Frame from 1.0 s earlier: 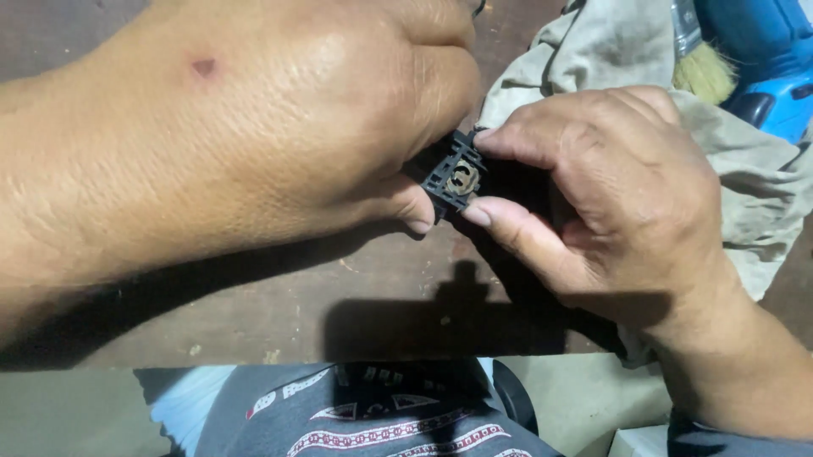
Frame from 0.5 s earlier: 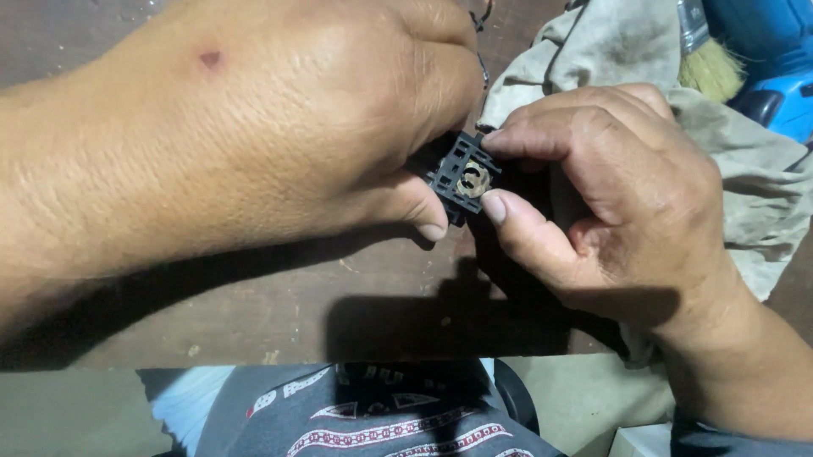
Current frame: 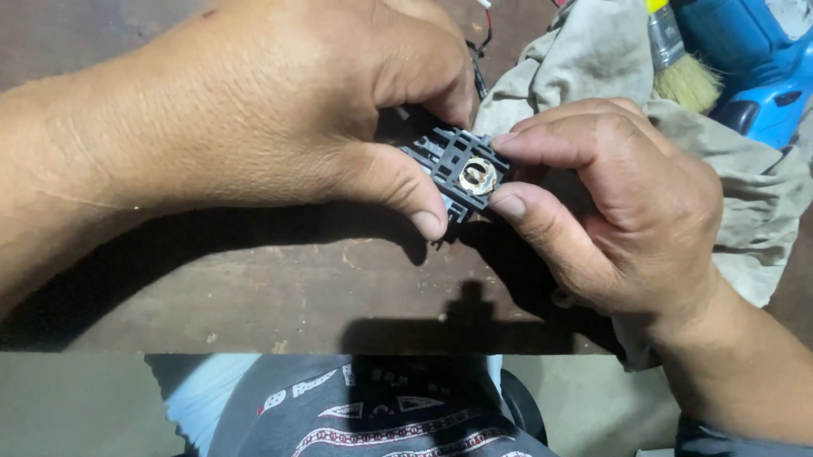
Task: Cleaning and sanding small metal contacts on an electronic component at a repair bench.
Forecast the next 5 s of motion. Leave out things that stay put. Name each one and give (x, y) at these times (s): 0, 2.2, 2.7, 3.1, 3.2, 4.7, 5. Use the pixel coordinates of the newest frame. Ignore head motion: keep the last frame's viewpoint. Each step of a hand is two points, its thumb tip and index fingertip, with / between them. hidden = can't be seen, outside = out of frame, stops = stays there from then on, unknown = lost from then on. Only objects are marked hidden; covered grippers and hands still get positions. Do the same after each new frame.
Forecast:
black plastic switch housing: (455, 170) hidden (381, 140) (391, 142) (406, 145) (409, 177) (420, 145)
small round metal contact disc: (478, 175) hidden (390, 141) (401, 142) (415, 145) (415, 179) (430, 145)
off-white rag: (673, 140) (667, 263) (635, 140) stops
dark gray rag: hidden outside outside hidden hidden (785, 129) (785, 129)
right hand: (500, 189)/(512, 141) (600, 130)/(657, 79) (791, 6)/outside unknown

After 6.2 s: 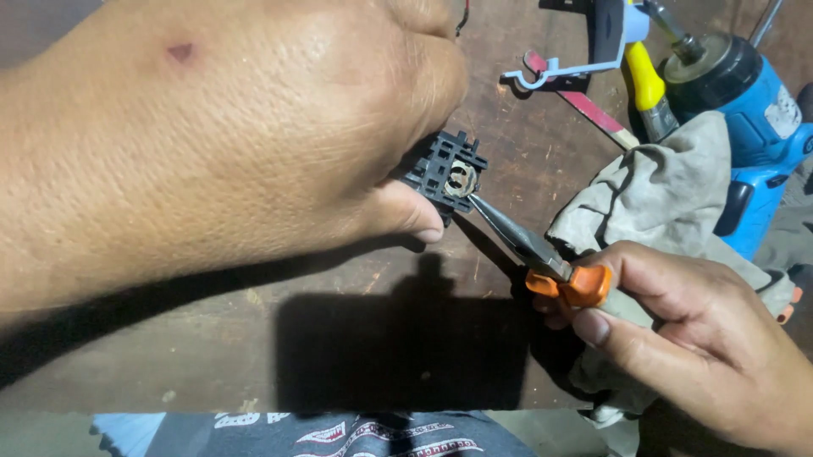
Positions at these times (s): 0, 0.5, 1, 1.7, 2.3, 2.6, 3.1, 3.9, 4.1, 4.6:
black plastic switch housing: (448, 174) (456, 170) (453, 172) (451, 174) (457, 175) (458, 173) (460, 174) (459, 176) (460, 172) (472, 169)
small round metal contact disc: (461, 179) (469, 175) (466, 178) (464, 179) (472, 180) (470, 177) (473, 177) (472, 180) (472, 177) (482, 176)
orange-handled needle-nose pliers: (565, 275) (576, 273) (569, 272) (579, 282) (570, 273) (569, 269) (572, 269) (572, 264) (570, 265) (585, 258)
left hand: (381, 150)/(352, 73) (356, 134)/(333, 78) (367, 142)/(345, 89) (383, 155)/(357, 89) (434, 244)/(390, 134) (437, 247)/(396, 140) (427, 243)/(398, 129) (440, 244)/(388, 139) (434, 242)/(380, 136) (438, 238)/(402, 131)
right hand: (577, 310)/(562, 314) (586, 312)/(583, 304) (581, 311)/(573, 305) (591, 322)/(583, 311) (565, 312)/(577, 300) (562, 306)/(578, 289) (564, 309)/(580, 277) (564, 306)/(581, 274) (568, 305)/(582, 271) (578, 300)/(587, 270)

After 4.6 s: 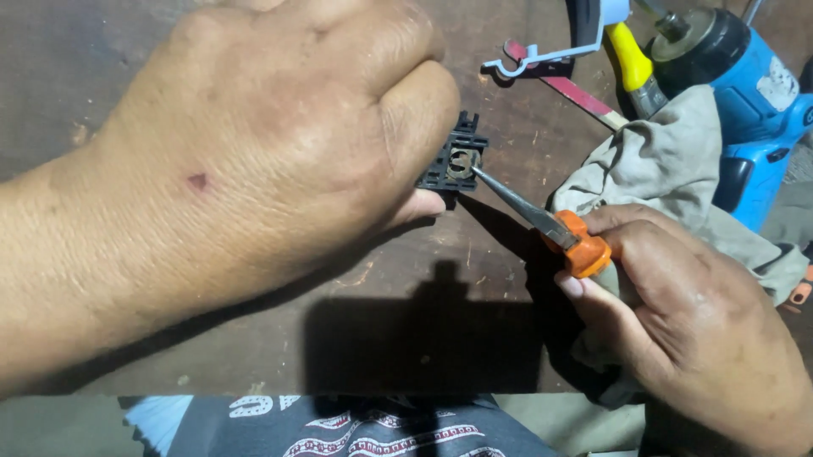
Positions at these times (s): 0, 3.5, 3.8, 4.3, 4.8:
small round metal contact disc: (464, 164) (446, 294) (452, 313) stops
orange-handled needle-nose pliers: (574, 241) (636, 360) stops
thin red file: hidden hidden (577, 416) (538, 418) (533, 404)
left hand: (428, 228)/(380, 123) (413, 313)/(399, 309) (442, 357)/(432, 323) (472, 410)/(452, 412) (454, 350)/(434, 357)
right hand: (573, 285)/(582, 254) (754, 216)/(721, 244) (587, 406)/(600, 367) (539, 414)/(556, 374) (530, 409)/(547, 375)

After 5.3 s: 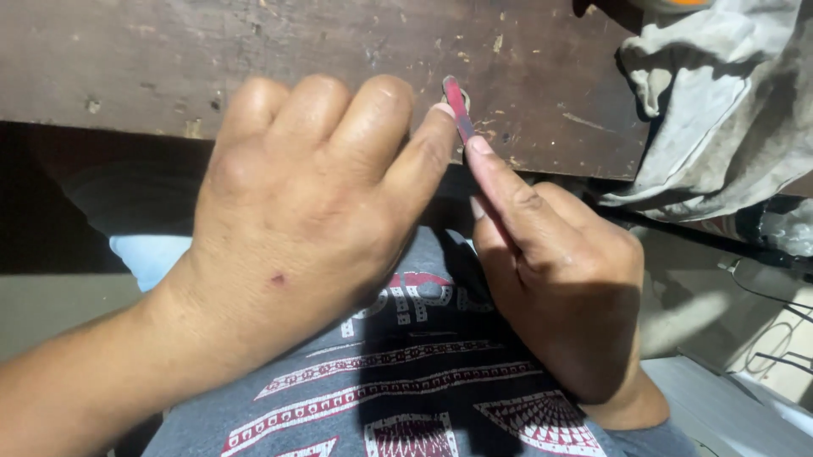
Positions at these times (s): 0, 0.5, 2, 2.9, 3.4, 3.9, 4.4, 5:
thin red file: (466, 129) (458, 91) (461, 103) (466, 113) (461, 112) (471, 102) (463, 106) (506, 73)
left hand: (418, 118)/(419, 128) (403, 114)/(407, 142) (420, 124)/(434, 111) (397, 117)/(422, 120) (425, 113)/(432, 110) (411, 115)/(424, 122) (420, 124)/(431, 120) (444, 101)/(420, 127)
right hand: (486, 199)/(478, 144) (477, 184)/(464, 119) (501, 184)/(467, 128) (498, 189)/(479, 131) (489, 196)/(467, 141) (492, 188)/(477, 130) (500, 185)/(473, 130) (524, 139)/(524, 85)

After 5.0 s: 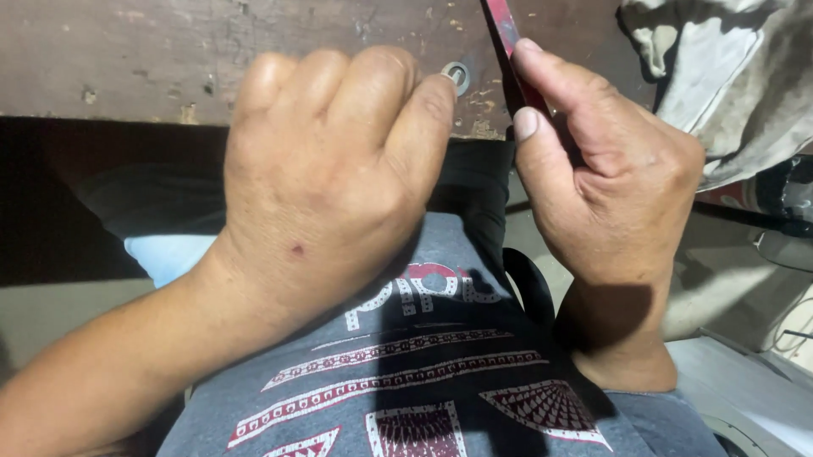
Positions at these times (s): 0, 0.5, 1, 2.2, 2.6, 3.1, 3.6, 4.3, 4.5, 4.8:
small round metal contact disc: (455, 79) (468, 62) (454, 63) (440, 51) (444, 46) (437, 41) (438, 49) (433, 44) (438, 54) (446, 57)
thin red file: (508, 36) (513, 35) (501, 40) (452, 49) (451, 62) (454, 50) (451, 38) (447, 39) (448, 54) (461, 43)
left hand: (447, 68)/(423, 98) (496, 69)/(412, 89) (436, 30)/(406, 72) (440, 39)/(394, 116) (436, 21)/(391, 103) (415, 31)/(392, 110) (411, 43)/(391, 114) (426, 45)/(398, 106) (420, 47)/(399, 105) (447, 61)/(407, 110)
right hand: (530, 104)/(527, 47) (533, 109)/(535, 54) (523, 118)/(527, 61) (476, 130)/(457, 69) (478, 156)/(456, 86) (479, 145)/(459, 71) (482, 134)/(458, 64) (477, 141)/(455, 69) (473, 150)/(453, 87) (482, 130)/(466, 69)

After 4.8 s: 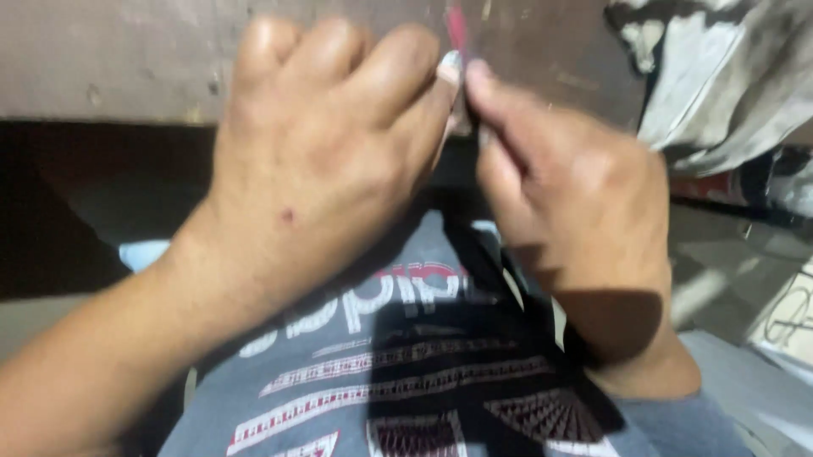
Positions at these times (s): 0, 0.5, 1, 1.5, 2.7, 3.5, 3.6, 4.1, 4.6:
thin red file: (464, 51) (467, 28) (453, 56) (483, 53) (455, 47) (460, 61) stops
left hand: (453, 67)/(416, 114) (451, 63)/(411, 108) (438, 43)/(415, 90) (428, 45)/(432, 64) (443, 53)/(423, 98) (441, 68)/(436, 97) (441, 58)/(436, 93) (452, 75)/(438, 90) (447, 64)/(431, 88)
right hand: (486, 133)/(470, 74) (496, 109)/(475, 50) (481, 139)/(463, 81) (501, 123)/(495, 61) (482, 126)/(465, 63) (482, 141)/(468, 83) (480, 146)/(465, 89) stops

